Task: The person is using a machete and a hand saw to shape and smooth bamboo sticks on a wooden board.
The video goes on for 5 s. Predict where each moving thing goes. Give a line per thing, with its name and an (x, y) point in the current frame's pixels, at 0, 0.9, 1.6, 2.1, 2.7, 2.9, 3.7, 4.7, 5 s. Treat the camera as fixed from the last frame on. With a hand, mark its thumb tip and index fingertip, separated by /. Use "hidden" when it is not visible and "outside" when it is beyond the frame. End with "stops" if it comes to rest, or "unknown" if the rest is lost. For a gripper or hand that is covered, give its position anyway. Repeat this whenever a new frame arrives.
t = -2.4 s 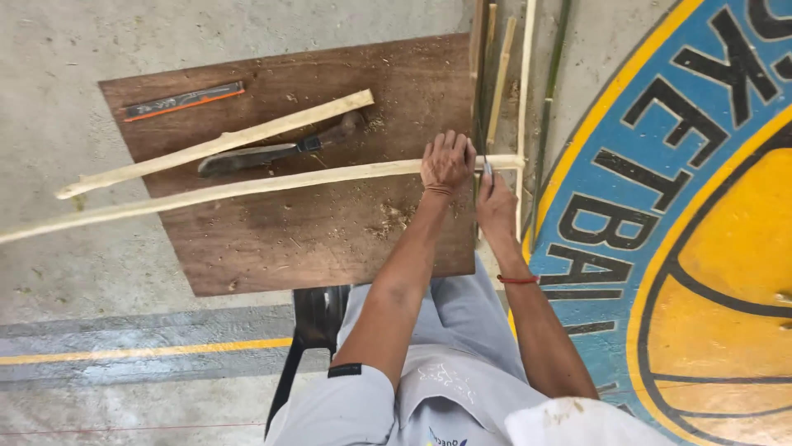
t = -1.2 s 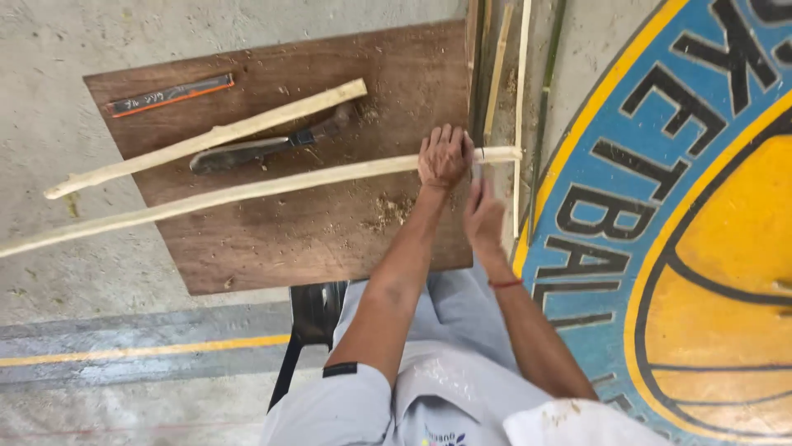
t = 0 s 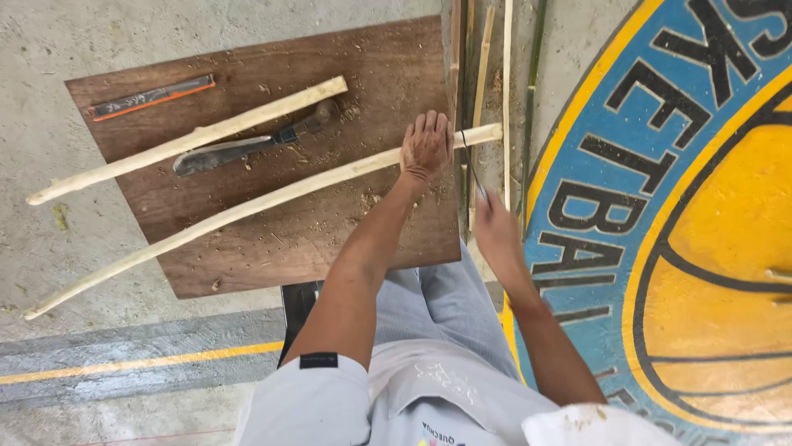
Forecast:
long curved pale stick: (257, 204) (255, 201) (258, 199) (254, 202) (254, 206) (254, 204) (254, 200) (243, 184) (245, 185)
hand saw with gray handle: (474, 176) (484, 188) (467, 126) (490, 197) (487, 184) (493, 213) (490, 209) (476, 134) (490, 174)
right hand: (482, 200)/(484, 190) (495, 225)/(497, 213) (470, 152)/(468, 154) (506, 233)/(508, 228) (499, 216)/(495, 216) (507, 249)/(507, 241) (503, 245)/(503, 239) (477, 169)/(467, 169) (495, 208)/(488, 209)

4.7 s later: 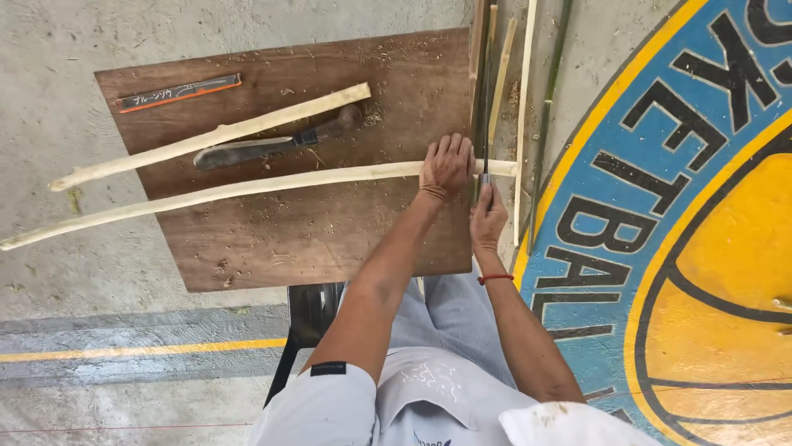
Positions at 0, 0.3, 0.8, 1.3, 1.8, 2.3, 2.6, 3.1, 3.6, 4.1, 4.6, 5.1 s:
long curved pale stick: (257, 187) (259, 188) (269, 194) (266, 195) (263, 193) (264, 192) (256, 195) (254, 197) (256, 195) (250, 216) (251, 202) (243, 201)
hand saw with gray handle: (486, 151) (499, 191) (497, 216) (498, 136) (507, 231) (495, 198) (474, 122) (497, 221) (495, 199) (522, 209) (497, 168) (492, 198)
left hand: (469, 149)/(462, 147) (466, 144)/(459, 141) (461, 124)/(454, 121) (465, 122)/(457, 123) (462, 121)/(455, 120) (464, 121)/(456, 119) (461, 119)/(455, 119) (462, 118)/(455, 115) (466, 121)/(457, 119) (467, 138)/(461, 119) (459, 150)/(457, 135) (459, 149)/(459, 127)
right hand: (486, 185)/(476, 185) (502, 225)/(495, 225) (508, 252)/(511, 232) (504, 170)/(501, 166) (521, 273)/(510, 272) (504, 227)/(501, 224) (484, 153)/(476, 162) (506, 257)/(495, 255) (507, 229)/(495, 232) (533, 240)/(518, 243) (506, 203)/(496, 207) (497, 232)/(499, 224)

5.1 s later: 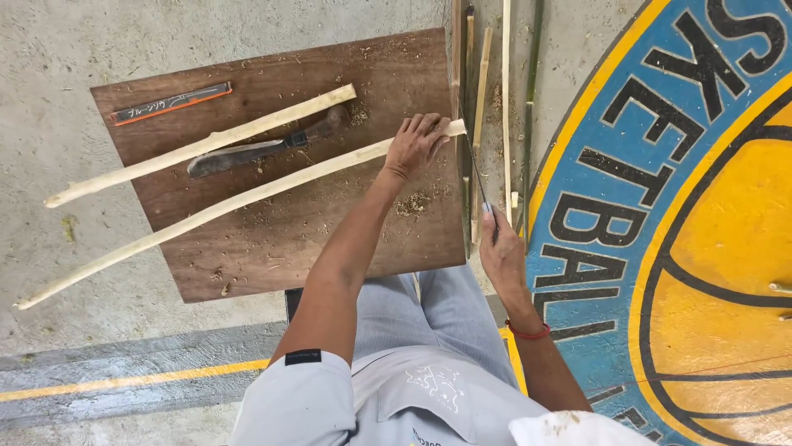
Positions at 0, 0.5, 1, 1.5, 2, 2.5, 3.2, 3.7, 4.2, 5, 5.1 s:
hand saw with gray handle: (480, 182) (465, 118) (470, 157) (469, 123) (472, 145) (476, 155) (474, 159) (473, 116) (472, 160) (468, 125) (469, 150)
right hand: (487, 214)/(489, 207) (477, 144)/(476, 139) (478, 186)/(480, 178) (477, 153)/(477, 155) (482, 179)/(483, 180) (481, 186)/(483, 181) (478, 183)/(479, 179) (478, 143)/(478, 158) (478, 191)/(479, 183) (476, 160)/(473, 162) (478, 172)/(475, 167)

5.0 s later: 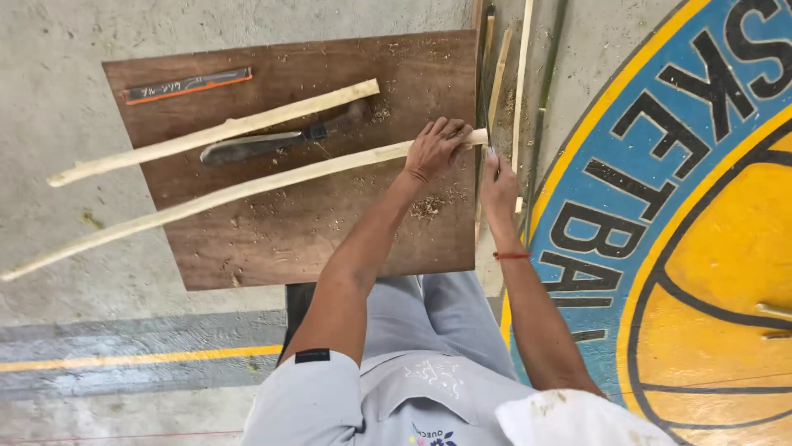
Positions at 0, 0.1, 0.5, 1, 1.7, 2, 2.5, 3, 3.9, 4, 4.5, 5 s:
long curved pale stick: (241, 190) (236, 186) (233, 187) (240, 188) (237, 190) (234, 189) (229, 182) (237, 181) (229, 183) (227, 168) (225, 169) (226, 184)
hand saw with gray handle: (488, 129) (487, 154) (490, 165) (490, 129) (487, 138) (487, 137) (489, 151) (486, 138) (511, 168) (503, 162) (495, 160) (494, 146)
left hand: (466, 146)/(469, 126) (468, 145)/(468, 125) (466, 141)/(469, 119) (470, 144)/(470, 124) (470, 143)/(470, 124) (469, 141)/(469, 122) (466, 146)/(469, 128) (466, 142)/(467, 123) (458, 128)/(466, 113) (455, 128)/(460, 120) (466, 135)/(473, 113) (466, 136)/(472, 115)
right hand: (493, 165)/(489, 166) (495, 177)/(491, 171) (490, 189)/(494, 176) (494, 160)/(490, 169) (494, 176)/(494, 177) (494, 171)/(494, 172) (493, 180)/(494, 177) (496, 174)/(494, 174) (514, 195)/(509, 200) (504, 198)/(502, 196) (498, 190)/(499, 182) (504, 172)/(507, 164)

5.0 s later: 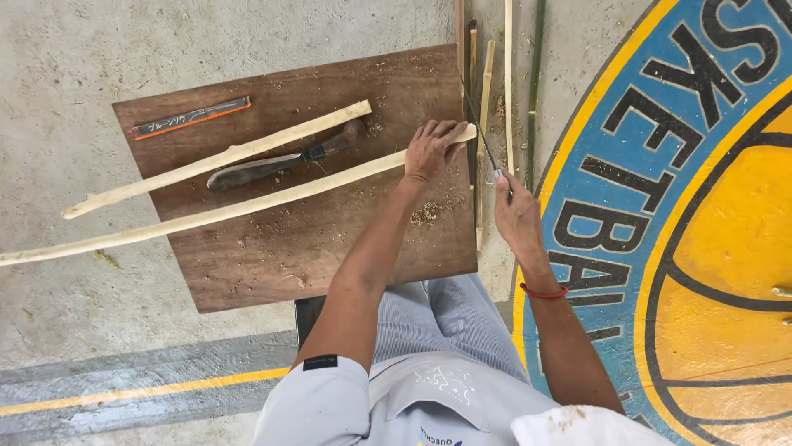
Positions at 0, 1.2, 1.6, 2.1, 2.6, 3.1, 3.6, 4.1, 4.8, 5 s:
long curved pale stick: (235, 209) (234, 207) (238, 204) (237, 222) (237, 192) (235, 195) (236, 194) (256, 200) stops
hand saw with gray handle: (488, 152) (485, 155) (476, 136) (476, 132) (476, 128) (470, 122) (471, 145) (482, 228) (394, 188) (384, 186)
left hand: (462, 146)/(465, 126) (463, 145)/(467, 123) (462, 143)/(468, 121) (461, 145)/(466, 121) (461, 147)/(467, 123) (463, 143)/(467, 122) (464, 147)/(469, 127) (462, 149)/(464, 128) (337, 156)/(329, 132) (334, 160)/(331, 136)
right hand: (500, 176)/(502, 169) (502, 182)/(506, 177) (493, 163)/(494, 163) (493, 151)/(492, 154) (490, 149)/(491, 157) (488, 149)/(488, 150) (492, 160)/(493, 168) (483, 215)/(487, 215) (384, 235)/(399, 232) (403, 218)/(412, 215)

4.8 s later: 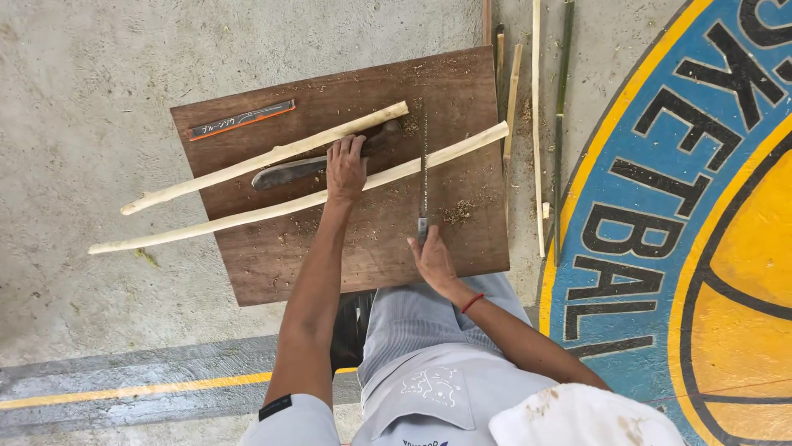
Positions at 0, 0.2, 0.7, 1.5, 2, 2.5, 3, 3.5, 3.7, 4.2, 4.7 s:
long curved pale stick: (301, 203) (301, 203) (301, 203) (301, 203) (295, 210) (296, 211) (290, 206) (296, 212) (287, 219) (255, 226) (256, 224)
hand saw with gray handle: (423, 192) (415, 189) (415, 189) (405, 214) (413, 221) stops
machete with dark handle: (327, 162) (330, 163) (423, 189) (546, 154) (525, 162) (512, 169) (509, 165) (512, 171) (510, 169) (510, 171) (511, 156)
left hand: (367, 159)/(360, 135) (365, 163)/(362, 139) (456, 216)/(474, 202) (376, 223)/(380, 210) (434, 173)/(433, 154) (447, 173)/(438, 159) (445, 168)/(434, 165) (453, 171)/(435, 163) (457, 170)/(432, 166) (452, 171)/(426, 166) (452, 171)/(424, 171)
right hand: (410, 238)/(425, 235) (432, 221)/(440, 219) (475, 235)/(486, 197) (541, 209)/(544, 224) (527, 215)/(537, 219) (512, 218)/(524, 210) (510, 214)/(521, 208) (507, 214)/(515, 214) (506, 212)/(517, 210) (506, 212)/(512, 216) (503, 199)/(510, 204)

